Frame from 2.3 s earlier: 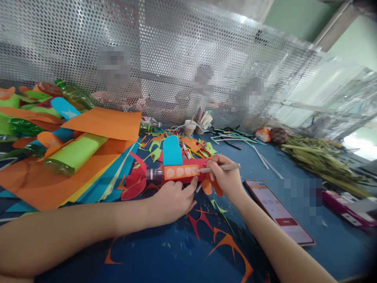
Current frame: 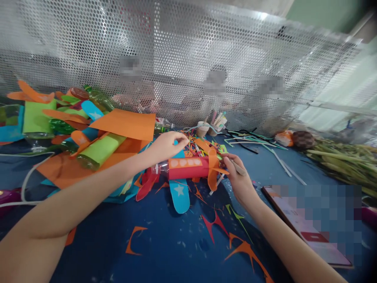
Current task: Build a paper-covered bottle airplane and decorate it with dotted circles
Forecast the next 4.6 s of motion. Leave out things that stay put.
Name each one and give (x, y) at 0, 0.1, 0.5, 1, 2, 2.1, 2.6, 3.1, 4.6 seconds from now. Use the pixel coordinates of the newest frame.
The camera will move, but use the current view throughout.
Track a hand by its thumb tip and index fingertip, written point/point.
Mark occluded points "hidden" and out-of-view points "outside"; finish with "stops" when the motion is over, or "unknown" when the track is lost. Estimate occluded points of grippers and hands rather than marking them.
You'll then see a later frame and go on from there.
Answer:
red paper-covered bottle airplane: (180, 168) (179, 169) (183, 162) (178, 160) stops
grey marker pen: (233, 164) (232, 165) (231, 166) (254, 169) (233, 173) (234, 173) (232, 174) (235, 171) (236, 171)
left hand: (187, 140)/(188, 143) (184, 138)/(188, 142) (200, 173)/(200, 163) (198, 173)/(200, 161) (196, 170)/(205, 165) (196, 171)/(206, 166) (197, 173)/(204, 168) stops
right hand: (225, 158)/(222, 157) (223, 159)/(221, 157) (220, 160)/(219, 158) (244, 159)/(243, 158) (219, 162)/(225, 169) (221, 161)/(227, 170) (218, 162)/(225, 170) (223, 161)/(230, 170) (222, 163)/(229, 170)

